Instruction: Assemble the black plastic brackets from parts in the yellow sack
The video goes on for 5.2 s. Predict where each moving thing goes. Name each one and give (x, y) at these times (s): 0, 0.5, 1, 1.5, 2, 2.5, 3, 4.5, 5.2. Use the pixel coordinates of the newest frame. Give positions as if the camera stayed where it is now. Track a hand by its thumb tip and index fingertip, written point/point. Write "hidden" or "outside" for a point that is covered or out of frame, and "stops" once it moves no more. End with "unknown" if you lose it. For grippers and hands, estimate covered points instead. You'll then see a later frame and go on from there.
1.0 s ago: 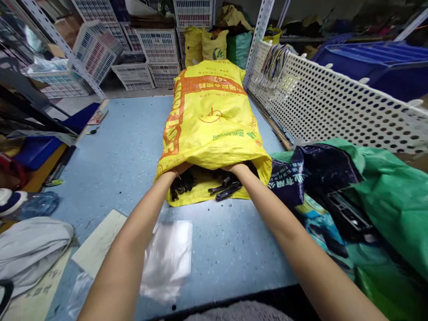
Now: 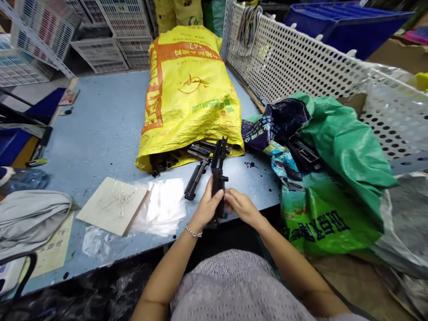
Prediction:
black plastic bracket: (218, 174) (203, 190) (223, 200) stops
black plastic bracket: hidden (220, 156) (220, 154) (212, 183) (205, 182) (203, 199) hidden hidden hidden
black plastic bracket: (195, 179) (195, 179) (195, 179) (195, 179) (195, 179) (197, 170) (199, 181) hidden hidden
black plastic bracket: hidden hidden hidden hidden hidden hidden (197, 154) (190, 185) (189, 187)
left hand: (221, 191)/(213, 175) (208, 183)/(199, 171) (219, 193)/(214, 196) (216, 177)/(216, 173) (208, 180)/(208, 183) (199, 179)/(193, 176) (203, 192)/(196, 174) (188, 175)/(187, 165) (188, 177)/(182, 164)
right hand: (229, 192)/(226, 194) (218, 198)/(218, 201) (221, 162)/(224, 164) (219, 170)/(220, 172) (214, 198)/(220, 206) (212, 173)/(214, 180) (206, 174)/(211, 181) (202, 172)/(205, 180) (197, 192)/(201, 197)

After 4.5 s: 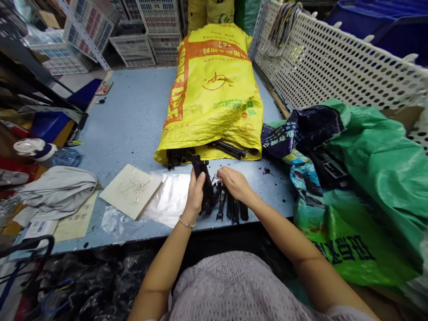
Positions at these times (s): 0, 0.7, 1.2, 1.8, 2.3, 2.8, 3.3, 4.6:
black plastic bracket: (203, 183) (201, 184) (200, 189) (209, 198) hidden hidden hidden hidden
black plastic bracket: (230, 149) (230, 149) (230, 149) (228, 150) (200, 187) (187, 193) (203, 196) (184, 206)
left hand: (203, 173)/(202, 162) (203, 174)/(197, 161) (203, 178)/(207, 172) (208, 188)/(201, 178) (199, 174)/(202, 168) (176, 180)/(193, 182) (198, 183)/(201, 186) (162, 200)/(167, 186)
right hand: (216, 172)/(218, 180) (209, 190)/(212, 196) (207, 176)/(213, 177) (233, 154)/(233, 158) (211, 186)/(207, 179) (198, 202)/(205, 204) (241, 190)/(239, 177) (196, 203)/(189, 218)

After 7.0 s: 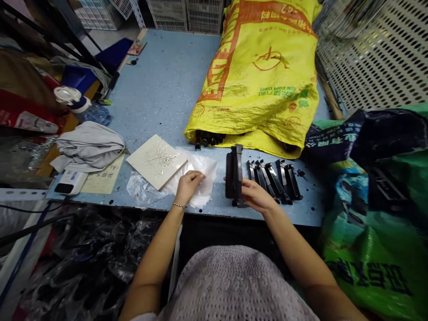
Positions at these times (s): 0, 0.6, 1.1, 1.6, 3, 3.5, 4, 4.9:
black plastic bracket: (235, 176) (216, 193) (171, 214) hidden hidden hidden hidden hidden
black plastic bracket: (258, 176) (258, 176) (258, 176) (256, 183) (210, 190) (148, 238) hidden hidden
black plastic bracket: (275, 182) (275, 182) (275, 182) (275, 182) (275, 182) (275, 182) (271, 181) (222, 161)
clear plastic bag: (200, 177) (201, 176) (172, 209) hidden hidden hidden hidden hidden
clear plastic bag: hidden hidden hidden (197, 179) (202, 174) (147, 230) hidden hidden
left hand: (206, 176)/(205, 179) (192, 179)/(198, 166) (182, 243)/(188, 227) (132, 216)/(121, 224) (193, 192)/(196, 172) (160, 246)/(164, 229) (150, 219)/(142, 226) (196, 175)/(195, 174)
right hand: (234, 188)/(226, 181) (222, 201)/(218, 202) (212, 215)/(204, 204) (259, 192)/(264, 182) (215, 200)/(212, 200) (221, 208)/(213, 197) (274, 188)/(275, 176) (223, 174)/(221, 174)

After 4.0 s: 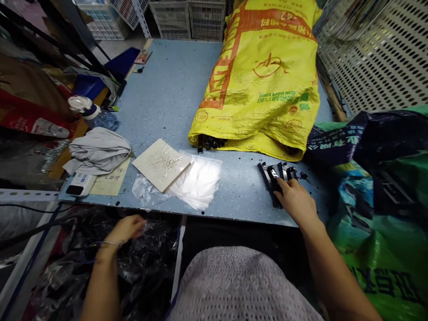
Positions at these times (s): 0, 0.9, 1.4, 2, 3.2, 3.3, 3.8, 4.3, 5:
black plastic bracket: (294, 176) (294, 176) (294, 176) (294, 176) (294, 176) (294, 184) (253, 180) (221, 177) (149, 248)
black plastic bracket: (272, 184) (224, 163) (216, 195) (218, 200) hidden hidden hidden hidden hidden
clear plastic bag: hidden hidden hidden hidden (196, 182) (196, 182) (200, 181) (199, 183) (170, 222)
left hand: (154, 220)/(146, 227) (198, 177)/(197, 176) (191, 185)/(197, 175) (192, 185)/(198, 169) unknown
right hand: (276, 191)/(277, 179) (224, 176)/(222, 176) (223, 205)/(222, 205) (226, 207)/(225, 207) (262, 194)/(258, 188) (285, 187)/(284, 181) (253, 186)/(246, 186) (222, 183)/(220, 186) (195, 234)/(192, 232)

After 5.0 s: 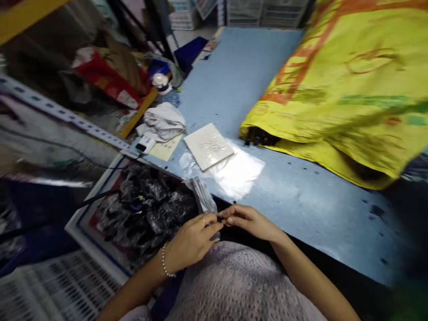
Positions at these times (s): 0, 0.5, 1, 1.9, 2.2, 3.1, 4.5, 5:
yellow woven sack: (354, 85) (354, 85) (354, 85) (380, 61) (369, 69) stops
black plastic bracket: hidden hidden hidden (281, 136) (295, 168) (292, 208) (287, 190) (269, 196)
black plastic bracket: hidden hidden hidden hidden hidden (329, 154) (329, 154) (313, 148)
right hand: (229, 216)/(225, 214) (236, 203)/(234, 204) (233, 205)/(231, 207) (303, 130)/(306, 130) (320, 153)/(318, 145) (312, 197)/(307, 193) (308, 185)/(298, 194) (314, 160)/(319, 148)

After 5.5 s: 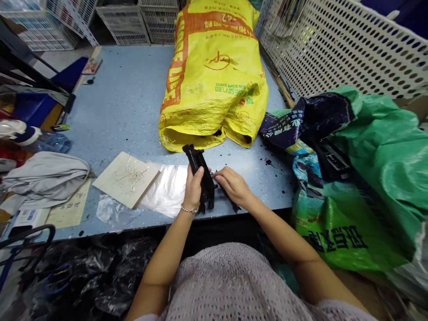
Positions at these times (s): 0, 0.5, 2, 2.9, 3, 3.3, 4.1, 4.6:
black plastic bracket: (200, 174) (197, 179) (191, 178) (197, 189) stops
black plastic bracket: hidden hidden hidden (225, 133) (228, 137) (200, 145) (183, 183) (176, 193)
left hand: (202, 167)/(204, 162) (197, 172)/(202, 171) (199, 171)/(200, 164) (199, 184)/(191, 169) (205, 179)/(202, 165) (207, 144)/(198, 135) (192, 179)/(189, 172) (188, 197)/(184, 180)
right hand: (218, 177)/(213, 174) (207, 200)/(212, 198) (203, 181)/(206, 185) (231, 148)/(229, 140) (233, 154)/(233, 141) (218, 156)/(211, 146) (193, 170)/(195, 185) (201, 212)/(203, 215)

